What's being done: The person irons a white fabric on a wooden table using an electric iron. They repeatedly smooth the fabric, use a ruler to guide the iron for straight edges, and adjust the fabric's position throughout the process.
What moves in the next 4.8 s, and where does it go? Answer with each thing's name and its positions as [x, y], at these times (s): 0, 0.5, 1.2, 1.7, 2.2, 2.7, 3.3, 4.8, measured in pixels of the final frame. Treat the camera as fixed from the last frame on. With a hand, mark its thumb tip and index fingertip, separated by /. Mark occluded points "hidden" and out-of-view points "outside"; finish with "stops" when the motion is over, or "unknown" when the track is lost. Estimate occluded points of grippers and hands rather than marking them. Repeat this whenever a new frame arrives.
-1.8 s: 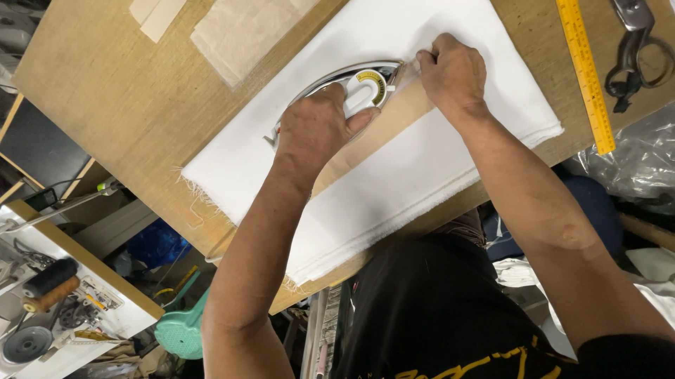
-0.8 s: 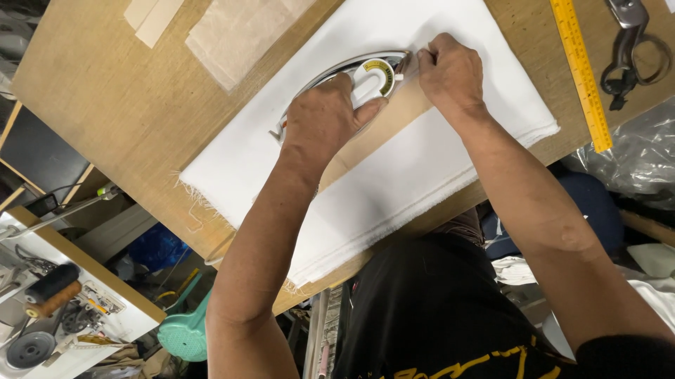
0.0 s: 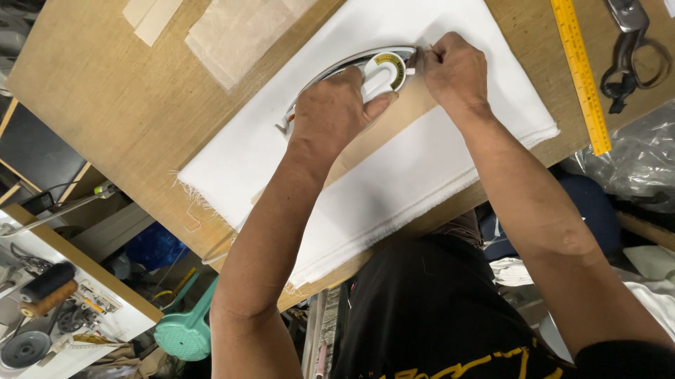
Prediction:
white and chrome electric iron: [347, 88] [352, 83] [353, 72] [358, 64] [366, 68] [376, 75] [379, 74] [392, 89]
yellow ruler: [578, 64] [578, 64] [578, 64] [578, 64] [578, 64] [578, 64] [578, 64] outside
large metal tailor's scissors: [631, 26] [631, 26] [631, 26] [631, 26] [631, 26] [631, 26] [644, 4] hidden
left hand: [393, 97]/[348, 93] [398, 90]/[352, 87] [402, 83]/[356, 70] [406, 79]/[363, 60] [411, 80]/[368, 59] [418, 78]/[373, 67] [431, 63]/[371, 65] [449, 61]/[414, 73]
right hand: [430, 52]/[434, 62] [431, 52]/[434, 61] [434, 52]/[434, 62] [441, 60]/[433, 63] [495, 120]/[509, 103] [505, 121]/[514, 99] [635, 23]/outside [571, 20]/[570, 10]

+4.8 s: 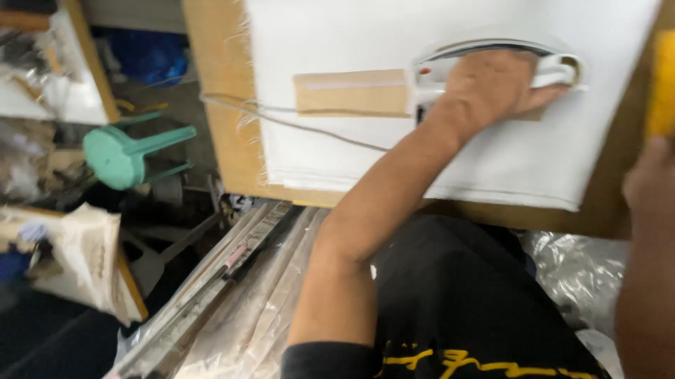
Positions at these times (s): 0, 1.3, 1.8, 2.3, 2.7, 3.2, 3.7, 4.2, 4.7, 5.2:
white and chrome electric iron: [498, 80] [472, 97] [460, 111] [423, 129] [374, 76] [378, 58] [375, 68] stops
yellow ruler: [663, 89] [624, 50] [598, 53] [589, 66] [594, 66] [588, 67] [580, 69] [593, 69] [589, 69] [583, 70]
left hand: [568, 91]/[523, 81] [529, 114]/[474, 107] [508, 130]/[457, 129] [457, 145]/[413, 148] [412, 89]/[363, 89] [413, 69]/[373, 60] [413, 80]/[377, 69] [412, 80]/[372, 62] [414, 78]/[381, 58] [418, 77]/[380, 62]
right hand: [649, 138]/[655, 131] [601, 53]/[581, 42] [575, 55]/[557, 48] [559, 92]/[549, 64] [533, 97]/[552, 62] [529, 99]/[557, 63] stops

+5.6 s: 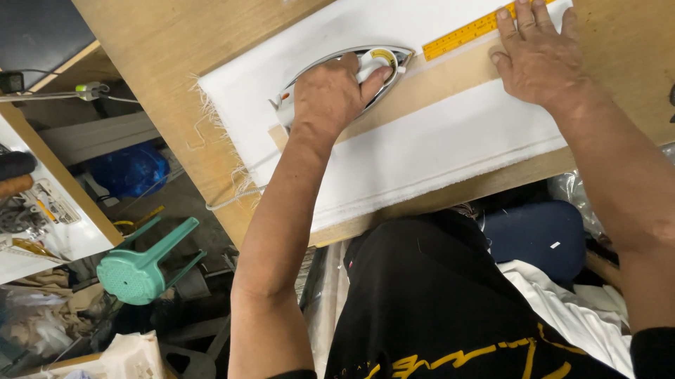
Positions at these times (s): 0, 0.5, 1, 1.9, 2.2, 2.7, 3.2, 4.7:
white and chrome electric iron: [344, 82] [344, 85] [329, 111] [285, 155] [242, 124] [295, 96] [302, 96] [283, 125]
yellow ruler: [529, 5] [527, 5] [512, 11] [472, 29] [470, 32] [464, 37] [471, 32] [447, 39]
left hand: [386, 71]/[347, 75] [388, 77]/[350, 81] [368, 103]/[335, 108] [317, 148]/[291, 150] [266, 104]/[241, 118] [330, 86]/[298, 86] [336, 95]/[305, 96] [319, 124]/[291, 127]
right hand: [494, 50]/[503, 9] [497, 46]/[503, 9] [479, 44]/[491, 7] [441, 74]/[449, 35] [442, 73]/[451, 35] [443, 75]/[452, 36] [445, 72]/[452, 33] [428, 69]/[437, 32]

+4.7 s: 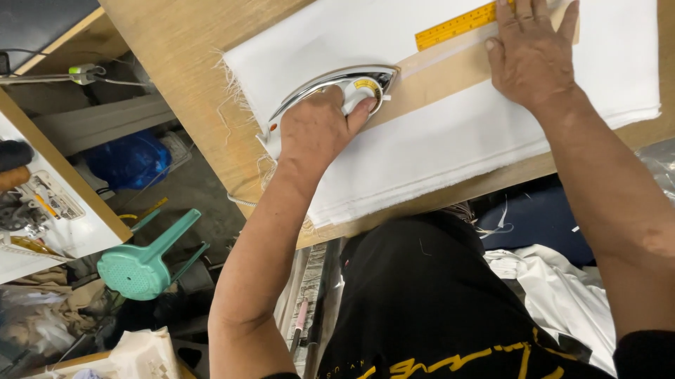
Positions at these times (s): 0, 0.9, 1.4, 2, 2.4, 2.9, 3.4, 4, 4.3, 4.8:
white and chrome electric iron: [328, 105] [279, 152] [237, 112] [290, 101] [291, 107] [273, 127] [266, 133] [266, 132] [265, 132] [264, 109]
yellow ruler: [517, 5] [457, 39] [457, 40] [472, 38] [470, 36] [456, 34] [461, 32] [435, 41] [440, 47] [441, 52]
left hand: [371, 104]/[334, 108] [314, 157]/[280, 162] [263, 102]/[230, 106] [334, 102]/[294, 104] [336, 113]/[296, 110] [313, 139]/[272, 143] [304, 144]/[264, 149] [304, 143]/[263, 149] [304, 142]/[264, 149] [302, 110]/[264, 117]
right hand: [492, 40]/outside [430, 77]/[442, 35] [440, 76]/[448, 34] [456, 68]/[459, 28] [451, 66]/[457, 31] [373, 105]/[369, 80] [379, 107]/[373, 92] [381, 95]/[387, 60] [393, 105]/[392, 73] [400, 106]/[401, 75]

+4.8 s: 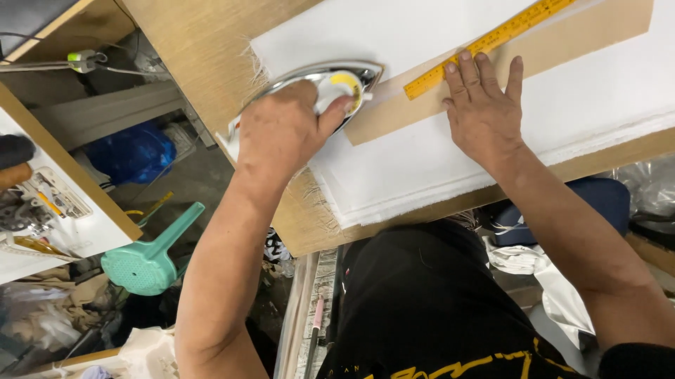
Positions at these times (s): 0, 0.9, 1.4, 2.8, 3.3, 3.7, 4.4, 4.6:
white and chrome electric iron: [306, 101] [342, 101] [323, 133] [296, 107] [302, 106] [307, 104] [308, 120] [303, 132]
yellow ruler: [500, 37] [522, 34] [513, 20] [485, 39] [494, 36] [506, 31] [493, 33] [476, 39]
left hand: [350, 103]/[304, 110] [390, 113]/[341, 110] [367, 145]/[323, 150] [343, 119]/[296, 113] [346, 119]/[302, 113] [343, 116]/[302, 113] [354, 133]/[310, 130] [349, 143]/[307, 144]
right hand: [446, 98]/[450, 63] [498, 62]/[482, 54] [476, 51]/[463, 34] [436, 91]/[439, 52] [435, 92]/[441, 52] [439, 90]/[443, 49] [448, 79]/[451, 40] [430, 83]/[433, 44]

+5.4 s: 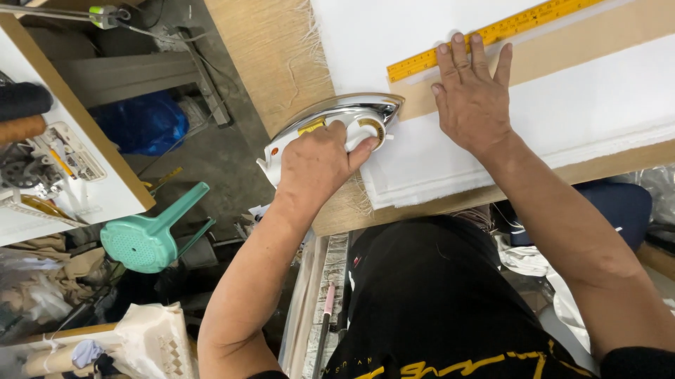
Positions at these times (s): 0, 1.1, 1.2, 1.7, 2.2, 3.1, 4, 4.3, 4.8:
white and chrome electric iron: [332, 131] outside outside outside outside stops
yellow ruler: [499, 32] [510, 33] [509, 34] [506, 35] [501, 43] [572, 125] outside outside outside
long beige fabric strip: [546, 53] [546, 53] [546, 53] [546, 53] [546, 53] [546, 53] [562, 36] [535, 40] [552, 89]
left hand: [374, 142]/[332, 144] outside outside outside [363, 131]/[349, 102] [420, 98]/[411, 71] [430, 87]/[422, 84] [448, 97]/[456, 89] [443, 148]/[453, 133]
right hand: [436, 86]/[443, 44] [424, 96]/[433, 54] [423, 98]/[433, 56] [421, 100]/[434, 56] [421, 96]/[434, 51] [515, 143]/[511, 138] outside outside outside

